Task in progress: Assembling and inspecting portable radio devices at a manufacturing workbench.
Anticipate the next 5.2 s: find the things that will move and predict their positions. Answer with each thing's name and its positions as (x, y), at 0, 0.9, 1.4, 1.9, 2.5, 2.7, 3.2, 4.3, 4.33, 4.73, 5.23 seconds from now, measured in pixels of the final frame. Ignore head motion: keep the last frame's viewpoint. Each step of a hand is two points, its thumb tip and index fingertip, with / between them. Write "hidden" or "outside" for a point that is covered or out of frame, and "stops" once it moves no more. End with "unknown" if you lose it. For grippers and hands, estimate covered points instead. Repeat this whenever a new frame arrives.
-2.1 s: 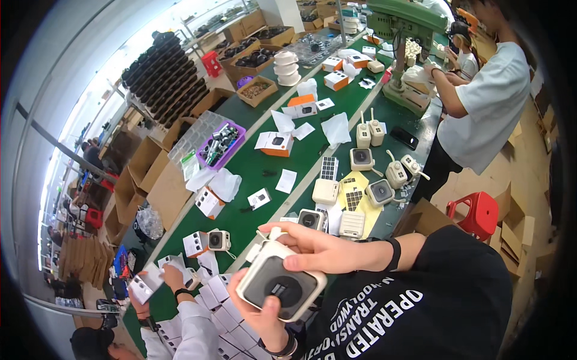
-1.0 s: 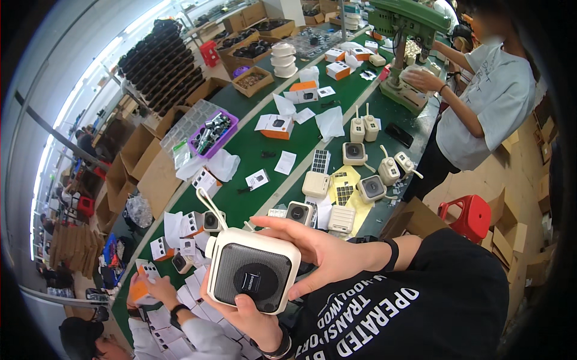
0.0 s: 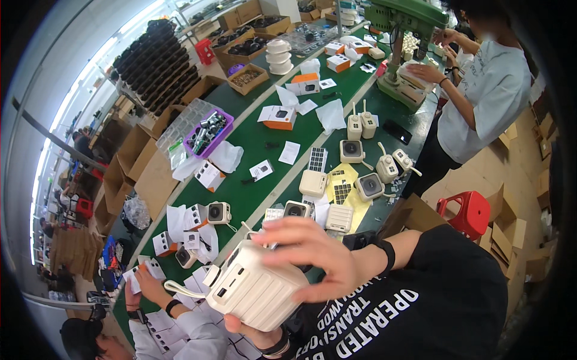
cream portable radio with strap: (257, 286) (330, 134) (326, 144) stops
cream portable radio with strap: (218, 212) (218, 212) (218, 212) (221, 197) (235, 266) (252, 274) (270, 299) (246, 282) (247, 283) (262, 291) (259, 276)
left hand: (219, 318)/(228, 266) (245, 263)/(240, 257) (244, 265)/(241, 260) (231, 309)/(228, 306) (227, 286)/(211, 262) (260, 312)/(203, 276) (256, 327)/(222, 297) (208, 298)/(224, 270) (207, 302)/(221, 272) (228, 319)/(216, 289) (238, 292)/(228, 268)
right hand: (291, 305)/(264, 260) (326, 139)/(339, 132) (268, 171)/(274, 146) (233, 211)/(226, 190) (271, 268)/(243, 197) (279, 297)/(246, 232) (277, 303)/(250, 257) (274, 309)/(237, 249) (278, 309)/(236, 252) (299, 314)/(241, 272) (273, 302)/(245, 253)

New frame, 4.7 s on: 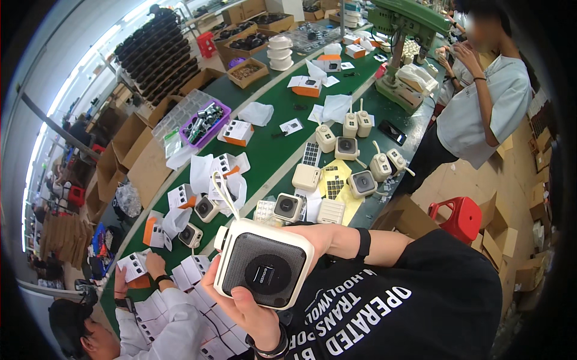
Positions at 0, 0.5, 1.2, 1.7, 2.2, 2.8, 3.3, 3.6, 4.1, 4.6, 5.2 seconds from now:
cream portable radio with strap: (263, 264) (259, 251) (287, 195) (324, 154) stops
cream portable radio with strap: (206, 209) (206, 209) (206, 209) (206, 209) (213, 171) (201, 205) (248, 267) (221, 263) (221, 253) (226, 252) (242, 245)
left hand: (230, 288)/(215, 260) (237, 266)/(226, 244) (249, 245)/(238, 233) (240, 242)/(238, 238) (239, 266)/(237, 264) (225, 264)/(203, 257) (247, 279)/(216, 259) (183, 274)/(199, 248) (205, 264)/(218, 239) (211, 261)/(228, 238) (215, 254)/(234, 232)
right hand: (302, 289)/(240, 246) (273, 278)/(249, 219) (293, 199)/(296, 175) (328, 160)/(333, 142) (216, 208)/(230, 182) (251, 226)/(219, 199) (282, 261)/(229, 246) (256, 268)/(231, 193) (242, 281)/(226, 210) (250, 252)/(237, 208) (263, 262)/(248, 198)

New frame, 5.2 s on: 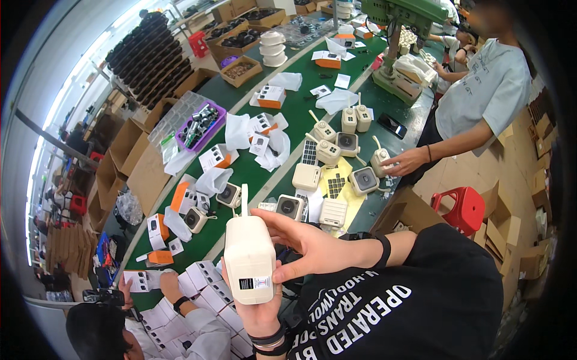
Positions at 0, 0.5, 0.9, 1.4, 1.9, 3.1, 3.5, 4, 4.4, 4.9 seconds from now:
cream portable radio with strap: (250, 259) (249, 265) (251, 259) (265, 269) (311, 227) (341, 190) (349, 199) (380, 142) (376, 144) (379, 148)
cream portable radio with strap: (229, 194) (229, 194) (229, 194) (229, 194) (229, 194) (229, 194) (229, 194) (229, 194) (229, 194) (271, 115)
left hand: (222, 268)/(240, 244) (215, 289)/(213, 262) (213, 293)/(234, 253) (223, 287)/(240, 239) (307, 211)/(312, 211) (306, 196)/(321, 201) (322, 195)/(326, 200) (288, 217)/(301, 215) (274, 235)/(285, 232) (230, 253)/(239, 247)
right hand: (273, 279)/(253, 211) (287, 291)/(247, 234) (275, 277)/(257, 258) (300, 294)/(276, 225) (337, 235)/(325, 199) (359, 193)/(354, 172) (364, 208)/(362, 197) (380, 146)/(392, 137) (371, 148)/(382, 132) (272, 157)/(279, 134)

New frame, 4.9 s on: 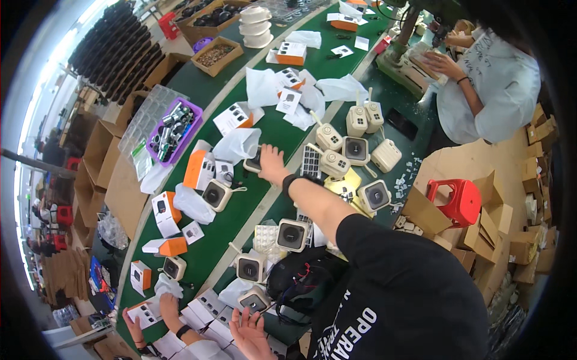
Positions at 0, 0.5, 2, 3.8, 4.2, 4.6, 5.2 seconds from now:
cream portable radio with strap: (256, 159) (260, 265) hidden hidden hidden (221, 286) (221, 286)
cream portable radio with strap: (216, 194) (216, 194) outside outside outside (348, 182) (406, 166)
left hand: (229, 321)/(237, 307) (244, 271)/(243, 263) outside outside outside (245, 352)/(231, 336) (242, 324)/(240, 310)
right hand: (258, 176)/(264, 146) (260, 270)/(237, 245) outside outside outside (346, 205)/(365, 179) (401, 167)/(420, 162)

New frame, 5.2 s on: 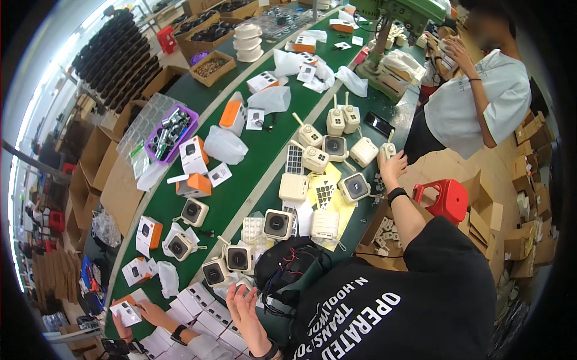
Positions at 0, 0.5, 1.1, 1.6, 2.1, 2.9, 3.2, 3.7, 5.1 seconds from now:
cream portable radio with strap: (194, 211) (198, 207) (222, 279) (255, 328) (249, 356) (251, 343) (253, 344) (257, 355) (254, 357)
left hand: (235, 297)/(234, 286) (230, 326)/(227, 318) (244, 314)/(182, 312) (291, 326)/outside outside/(203, 350) outside/(198, 332) outside/(201, 328) outside/(205, 359) outside
right hand: (383, 156)/(400, 150) (199, 228)/(201, 195) (222, 273)/(221, 281) (274, 347)/(248, 321) (284, 351)/(257, 347) outside/(255, 334) outside/(259, 336) outside/(292, 344) outside

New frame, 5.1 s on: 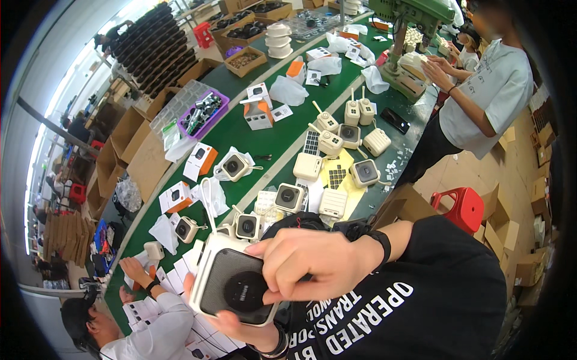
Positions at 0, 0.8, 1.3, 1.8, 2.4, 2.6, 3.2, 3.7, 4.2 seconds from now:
cream portable radio with strap: (234, 281) (237, 250) (241, 244) (261, 227) (404, 139) stops
cream portable radio with strap: (234, 166) (234, 166) (234, 166) (234, 166) (234, 166) (234, 166) (244, 115) (238, 205) (255, 280)
left hand: (214, 312)/(192, 276) (208, 262)/(227, 234) (228, 264)/(231, 237) (247, 250)/(240, 228) (254, 234)/(245, 227) (259, 233)/(253, 227) (235, 276)/(232, 275) (242, 242)/(197, 225) (274, 298)/(216, 285)
right hand: (274, 290)/(284, 292) (252, 281)/(247, 215) (255, 283)/(243, 216) (286, 233)/(269, 195) (396, 141)/(411, 140) (386, 126)/(402, 117) (258, 149)/(270, 128) (270, 216)/(232, 190) (287, 275)/(252, 274)

